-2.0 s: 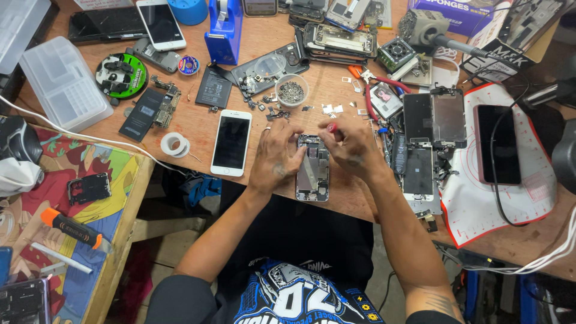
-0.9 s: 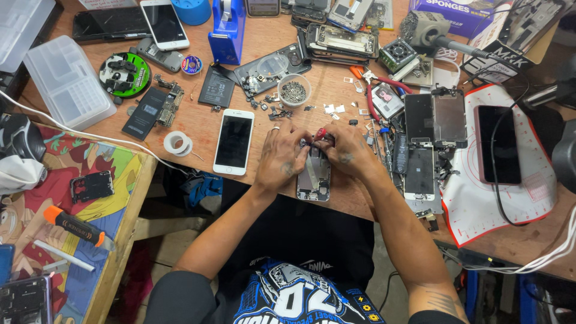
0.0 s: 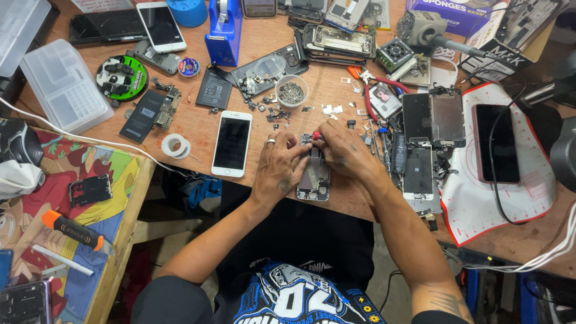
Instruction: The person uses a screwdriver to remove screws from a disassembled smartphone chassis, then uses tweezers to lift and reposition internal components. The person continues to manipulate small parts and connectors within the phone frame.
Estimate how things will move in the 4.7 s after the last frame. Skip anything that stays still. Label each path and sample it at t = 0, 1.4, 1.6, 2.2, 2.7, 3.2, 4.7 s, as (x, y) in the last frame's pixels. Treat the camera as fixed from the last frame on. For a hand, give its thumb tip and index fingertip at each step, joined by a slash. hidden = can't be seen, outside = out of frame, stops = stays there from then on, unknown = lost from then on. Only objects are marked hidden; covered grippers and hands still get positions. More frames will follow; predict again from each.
opened smartphone chassis: (313, 168) (315, 166) (317, 164) (313, 157) (314, 158) (314, 158) (305, 151)
red-capped screwdriver: (316, 138) (319, 131) (321, 129) (356, 110) (354, 111) (354, 112) (341, 120)
narrow phone logic board: (323, 167) (325, 164) (326, 162) (323, 152) (323, 152) (323, 153) (315, 145)
left hand: (308, 161)/(309, 147) (318, 156)/(315, 122) (317, 157)/(315, 130) (315, 147)/(306, 116) (316, 148)/(306, 121) (316, 149)/(306, 122) (306, 141)/(295, 110)
right hand: (317, 143)/(322, 137) (318, 138)/(324, 133) (320, 135)/(323, 131) (350, 107)/(344, 114) (348, 107)/(353, 112) (351, 103)/(352, 111) (332, 123)/(348, 99)

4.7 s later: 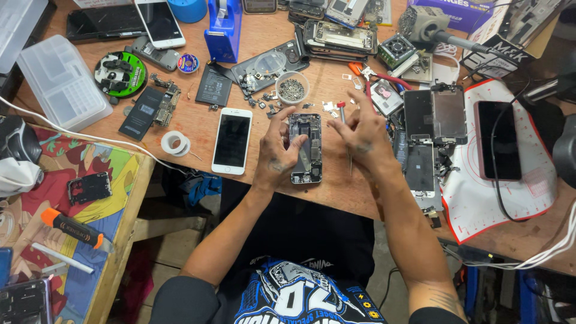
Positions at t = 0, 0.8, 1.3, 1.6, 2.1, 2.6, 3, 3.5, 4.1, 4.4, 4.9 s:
opened smartphone chassis: (305, 148) (298, 144) (298, 146) (297, 145) (298, 145) (298, 146) (299, 147) (299, 147) (298, 148) (298, 147) (292, 141)
red-capped screwdriver: (343, 119) (320, 153) stops
black-capped silver screwdriver: (350, 157) (350, 157) (350, 157) (341, 145) (326, 145) stops
orange-capped screwdriver: (370, 170) (370, 170) (370, 170) (357, 162) (337, 172) stops
metal tweezers: hidden (376, 140) (376, 140) (376, 140) (377, 137) (366, 144) (363, 142) (358, 141) (357, 139) (356, 139) (344, 146)
narrow phone logic board: (315, 143) (308, 139) (308, 141) (307, 140) (309, 140) (309, 141) (309, 142) (309, 142) (309, 143) (308, 142) (302, 135)
left hand: (306, 138)/(294, 108) (292, 129)/(281, 105) (293, 130)/(282, 107) (293, 129)/(281, 106) (294, 131)/(283, 107) (295, 131)/(285, 108) (295, 130)/(285, 107) (295, 131)/(285, 108) (295, 132)/(286, 109) (292, 131)/(282, 107) (286, 125)/(277, 103)
right hand: (333, 121)/(348, 96) (389, 97)/(388, 94) (382, 153)/(385, 150) (363, 153)/(364, 147) (382, 136)/(385, 131) (377, 134)/(377, 129) (367, 138)/(369, 136) (367, 139)/(372, 138) (376, 135)/(374, 133) (364, 127)/(360, 120) (330, 138)/(327, 134)

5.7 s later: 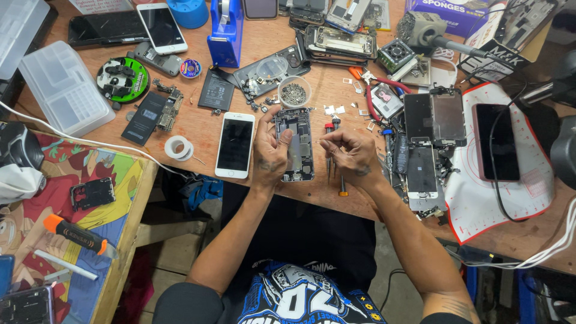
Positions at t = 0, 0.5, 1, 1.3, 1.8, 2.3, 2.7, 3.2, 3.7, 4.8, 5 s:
opened smartphone chassis: (294, 145) (293, 146) (294, 146) (292, 146) (290, 146) (290, 146) (290, 145) (290, 146) (291, 146) (300, 151) (302, 155)
metal tweezers: (347, 149) (358, 153) hidden hidden hidden hidden hidden hidden hidden hidden (364, 148)
narrow phone logic board: (304, 140) (303, 141) (303, 140) (302, 140) (300, 141) (300, 140) (300, 140) (300, 141) (301, 141) (310, 150) (311, 153)
left hand: (292, 130)/(282, 108) (295, 131)/(284, 107) (286, 131)/(279, 108) (282, 130)/(277, 108) (280, 131)/(273, 108) (281, 130)/(272, 107) (281, 129)/(273, 108) (280, 131)/(271, 108) (284, 131)/(275, 107) (289, 133)/(286, 112) (291, 136)/(290, 115)
right hand: (323, 143)/(322, 142) (319, 146)/(321, 147) (338, 134)/(333, 131) (336, 132)/(332, 127) (326, 143)/(325, 139) (326, 127)/(328, 123) (333, 97)/(332, 95) (311, 141)/(310, 134) (315, 138)/(311, 132) (302, 134)/(303, 119) (303, 134)/(299, 126)

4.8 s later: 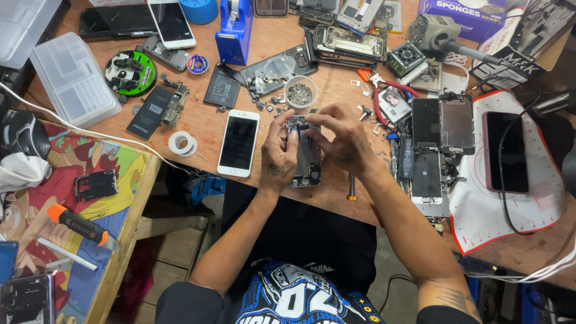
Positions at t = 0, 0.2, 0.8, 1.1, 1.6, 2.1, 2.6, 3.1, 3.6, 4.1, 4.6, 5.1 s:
opened smartphone chassis: (305, 151) (306, 155) (305, 154) (307, 157) (307, 148) (307, 156) (308, 157) (308, 160) (308, 164) (310, 160) (312, 160) (308, 148)
narrow phone logic board: (315, 150) (317, 153) (316, 152) (317, 156) (313, 141) (308, 142) (306, 139) (308, 145) (316, 159) (320, 158) (322, 156) (333, 144)
left hand: (295, 133)/(292, 111) (297, 135)/(297, 115) (296, 135)/(294, 117) (299, 132)/(304, 136) (294, 115)/(298, 123) (289, 117)/(294, 130) (288, 116)/(294, 130) (288, 120)/(295, 133) (299, 132)/(305, 141) (300, 132)/(309, 141) (307, 138)/(308, 141) (320, 162)/(312, 137)
right hand: (308, 134)/(309, 119) (308, 134)/(305, 126) (313, 130)/(313, 123) (308, 134)/(309, 127) (305, 77)/(309, 72) outside outside (295, 23)/(296, 11) (328, 134)/(329, 128) (328, 147)/(326, 141) (323, 149)/(328, 155) (332, 143)/(338, 142)

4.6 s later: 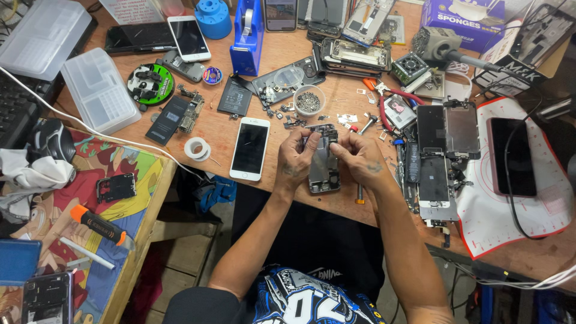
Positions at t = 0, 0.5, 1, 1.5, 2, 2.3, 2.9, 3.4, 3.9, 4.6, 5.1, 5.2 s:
opened smartphone chassis: (322, 160) (319, 148) (322, 150) (312, 155) (314, 173) (323, 181) (318, 185) stops
narrow phone logic board: (332, 153) (343, 142) (346, 145) (365, 131) (351, 138) (346, 140) (323, 149) (184, 104) (175, 114) (168, 110) stops
left hand: (318, 135)/(319, 138) (330, 157)/(324, 134) (331, 160)/(326, 137) (316, 165)/(292, 113) (317, 183)/(304, 141) (323, 185)/(314, 162) (323, 161)/(317, 150) (191, 110)/(180, 104) (182, 120)/(173, 118) (181, 119)/(165, 114) (182, 111)/(161, 102) (202, 111)/(186, 103)
right hand: (333, 147)/(338, 152) (342, 141)/(347, 140) (341, 142)/(349, 142) (365, 128)/(365, 125) (352, 139)/(350, 132) (347, 145)/(346, 135) (326, 157)/(328, 155) (312, 160)/(311, 156) (231, 146)/(233, 140) (226, 143)/(229, 137) (227, 144)/(230, 139) (232, 143)/(234, 136)

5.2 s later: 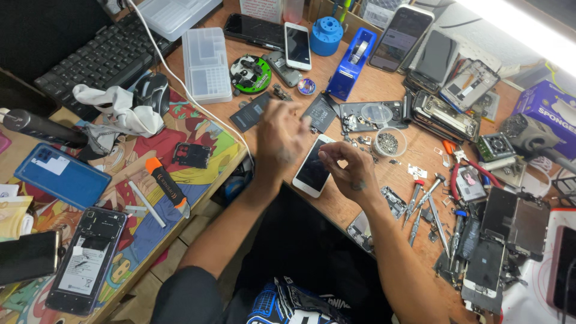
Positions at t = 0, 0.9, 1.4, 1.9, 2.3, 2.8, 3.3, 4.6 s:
opened smartphone chassis: (376, 220) (388, 215) (386, 206) (382, 213) (383, 214) (379, 213) stops
red-capped screwdriver: (413, 201) (413, 201) (413, 201) (413, 201) (413, 201) (413, 201) (413, 201) (441, 178)
narrow phone logic board: (278, 108) (301, 116) stops
left hand: (310, 119)/(299, 107) (409, 232)/(403, 184) (413, 220)/(399, 175) (391, 189)/(398, 183) (399, 192)/(398, 185) (394, 189)/(394, 184) (386, 187)/(393, 169) (388, 200)/(394, 174)
right hand: (321, 154)/(323, 148) (422, 218)/(423, 212) (417, 209)/(432, 198) (413, 205)/(420, 191) (414, 203)/(421, 189) (413, 202)/(419, 189) (434, 202)/(442, 194) (435, 178)/(475, 159)

